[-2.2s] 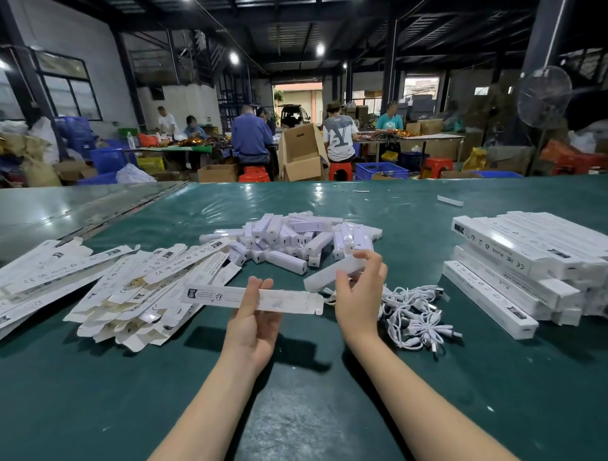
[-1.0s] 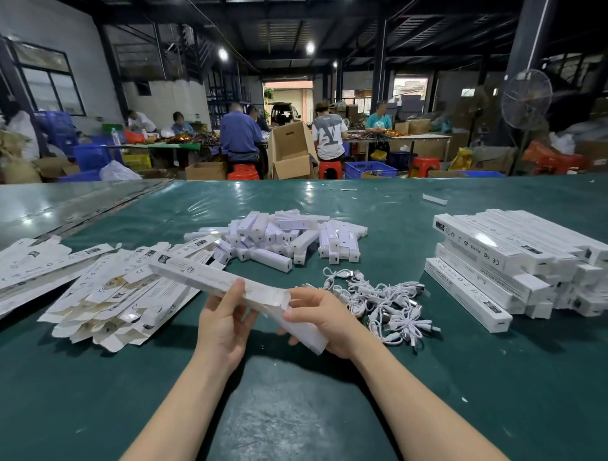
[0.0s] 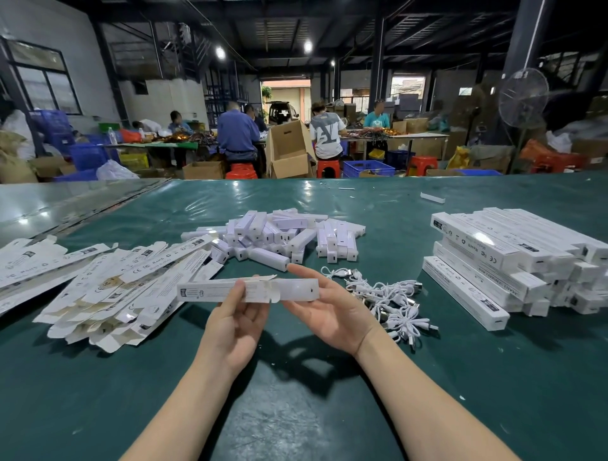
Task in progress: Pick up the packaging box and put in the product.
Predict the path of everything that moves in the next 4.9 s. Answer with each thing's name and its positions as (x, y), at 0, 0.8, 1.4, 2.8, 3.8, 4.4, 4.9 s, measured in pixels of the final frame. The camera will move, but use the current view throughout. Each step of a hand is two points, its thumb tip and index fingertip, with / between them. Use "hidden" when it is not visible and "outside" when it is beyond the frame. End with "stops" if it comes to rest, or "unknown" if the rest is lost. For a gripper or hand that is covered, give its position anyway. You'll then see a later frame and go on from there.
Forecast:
white packaging box: (230, 291) (233, 289) (230, 281) (218, 298) (231, 283) (217, 287) (220, 286)
coiled white USB cable: hidden hidden hidden (296, 294) (297, 298) (283, 297) (281, 298)
left hand: (245, 279)/(251, 277) (255, 300)/(259, 286) (268, 284)/(269, 287) (257, 290)/(266, 287) (268, 285)/(272, 284) (252, 282)/(263, 278) (255, 283)/(263, 282)
right hand: (311, 295)/(281, 267) (287, 291)/(283, 289) (278, 308)/(280, 297) (304, 282)/(309, 277) (295, 293)/(298, 292) (286, 296)/(286, 292) (280, 293)/(283, 296)

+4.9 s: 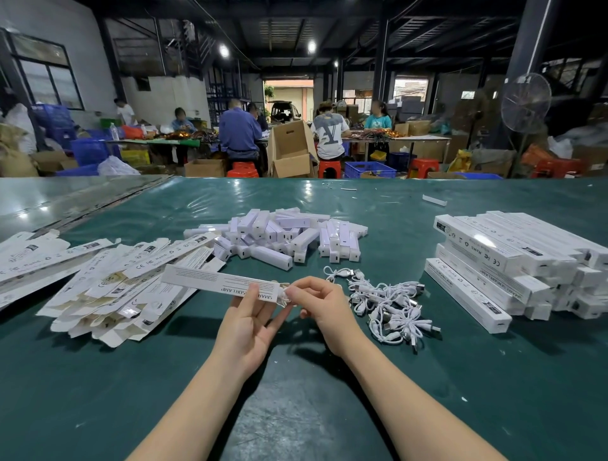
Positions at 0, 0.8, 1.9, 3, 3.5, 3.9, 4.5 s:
white packaging box: (223, 284) (230, 276) (225, 293) (226, 291) (228, 291) (229, 294) (208, 309)
left hand: (257, 281)/(266, 280) (268, 280)/(270, 282) (274, 284)/(276, 279) (277, 287)/(271, 280) (281, 289)/(278, 280) (282, 291)/(279, 283) (262, 281)/(272, 282)
right hand: (283, 292)/(286, 295) (288, 293)/(298, 299) (292, 287)/(285, 278) (293, 286)/(292, 274) (293, 286)/(297, 279) (294, 285)/(296, 287) (275, 305)/(268, 269)

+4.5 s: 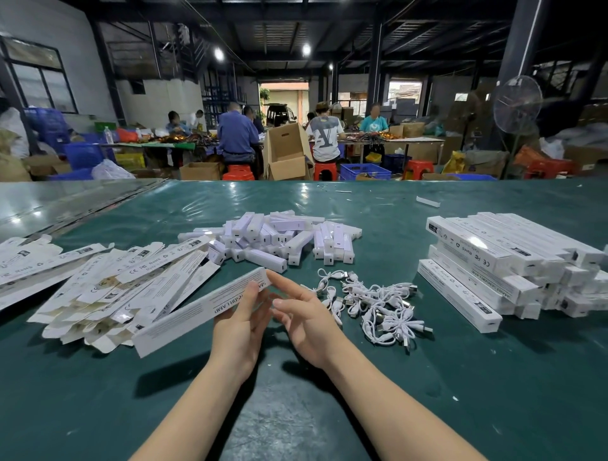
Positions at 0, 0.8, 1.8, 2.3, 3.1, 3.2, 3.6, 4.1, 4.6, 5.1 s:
white packaging box: (201, 312) (214, 298) (427, 262) (448, 305) (439, 295) stops
white packaging box: hidden hidden (172, 285) (172, 285) (184, 282) (185, 281) (184, 278) (340, 271) (337, 276) (332, 279)
left hand: (256, 283)/(265, 284) (265, 282)/(278, 283) (236, 282)/(255, 295) (248, 295)/(249, 296) (179, 312)/(173, 298) (179, 311)/(177, 297) (175, 298)/(176, 286) (277, 301)/(280, 283) (292, 318)/(293, 301) (275, 314)/(282, 300)
right hand: (269, 307)/(262, 272) (269, 289)/(279, 282) (421, 256)/(415, 252) (385, 259)/(383, 243) (378, 274)/(380, 259) (385, 277)/(396, 266) (373, 273)/(380, 257) (291, 270)/(292, 272) (292, 290)/(297, 286) (303, 270)/(299, 285)

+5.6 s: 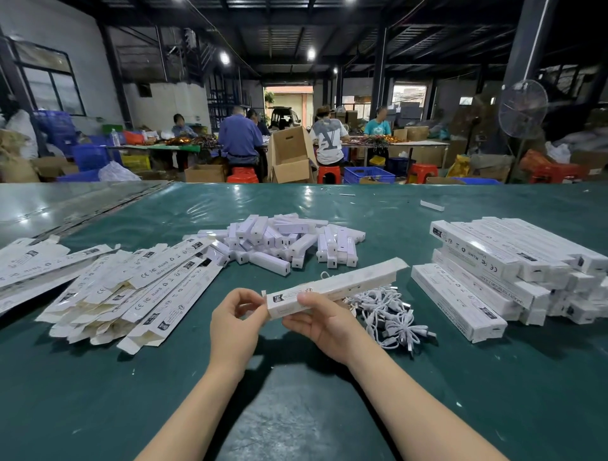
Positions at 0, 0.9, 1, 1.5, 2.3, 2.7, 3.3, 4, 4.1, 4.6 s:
white packaging box: (334, 288) (340, 293) (343, 293) (340, 293) (342, 293) (329, 293) (255, 318) (240, 276) (236, 279) (231, 285)
pale lilac stick lamp: hidden hidden hidden hidden hidden hidden (340, 245) (331, 254) (326, 257) (315, 267)
left hand: (264, 307)/(263, 304) (266, 294)/(260, 292) (267, 292)/(267, 294) (269, 292)/(261, 292) (262, 288)/(270, 288) (279, 289)/(276, 281) (236, 293)/(255, 290) (241, 276)/(242, 277) (233, 277)/(238, 280) (226, 274)/(232, 283)
right hand: (290, 300)/(287, 295) (291, 309)/(290, 287) (292, 308)/(292, 286) (293, 306)/(291, 281) (296, 303)/(292, 278) (274, 319)/(275, 288) (317, 278)/(323, 254) (350, 256)/(347, 243) (342, 262)/(346, 248) (328, 265)/(334, 250)

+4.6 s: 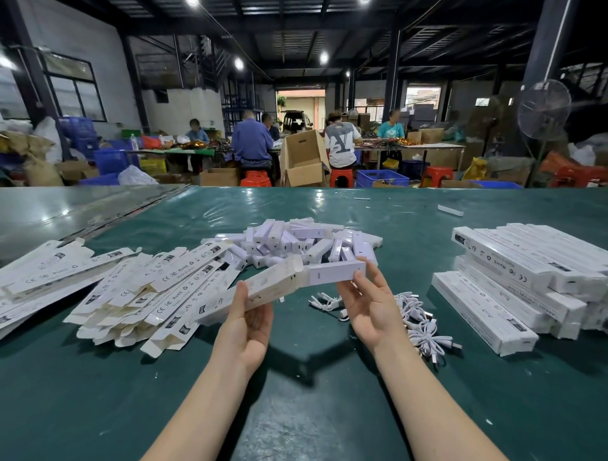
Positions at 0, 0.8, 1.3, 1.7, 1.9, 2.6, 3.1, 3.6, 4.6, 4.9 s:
white packaging box: (253, 291) (245, 293) (242, 292) (244, 293) (242, 293) (228, 305) (247, 299) (243, 302) stops
coiled white USB cable: hidden hidden hidden (351, 295) (351, 295) (347, 288) (319, 289) (308, 293) (318, 303) (314, 295)
left hand: (247, 279)/(252, 288) (258, 287)/(250, 276) (250, 285)/(243, 280) (253, 284)/(248, 280) (247, 283)/(250, 286) (235, 280)/(237, 292) (253, 280)/(254, 287) (248, 281)/(255, 290) (261, 284)/(264, 291) (265, 285)/(264, 291)
right hand: (348, 272)/(355, 257) (348, 275)/(357, 262) (329, 277)/(342, 270) (291, 292)/(284, 284) (278, 339)/(254, 312) (334, 304)/(336, 305) (316, 287)/(318, 288) (302, 291)/(301, 290) (304, 299)/(312, 282) (307, 303)/(314, 283)

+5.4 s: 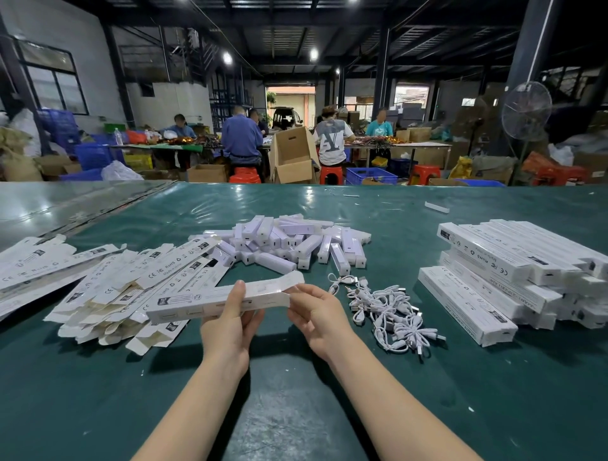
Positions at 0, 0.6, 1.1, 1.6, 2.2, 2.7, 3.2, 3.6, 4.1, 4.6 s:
white packaging box: (223, 299) (218, 302) (217, 302) (233, 298) (233, 300) (233, 277) (214, 296) (214, 298) (213, 299) (218, 301)
coiled white USB cable: (293, 287) (279, 284) (281, 285) hidden hidden hidden hidden hidden hidden hidden
left hand: (243, 282)/(240, 287) (227, 277)/(229, 285) (229, 277)/(228, 286) (254, 281)/(255, 287) (247, 278)/(251, 288) (257, 282)/(253, 273) (256, 281)/(250, 282) stops
right hand: (282, 296)/(289, 289) (269, 292)/(272, 288) (275, 292)/(272, 285) (294, 301)/(289, 283) (286, 295)/(274, 289) (300, 294)/(304, 279) (284, 287)/(291, 285) (284, 296)/(282, 289) (287, 288)/(294, 266) (283, 282)/(287, 278)

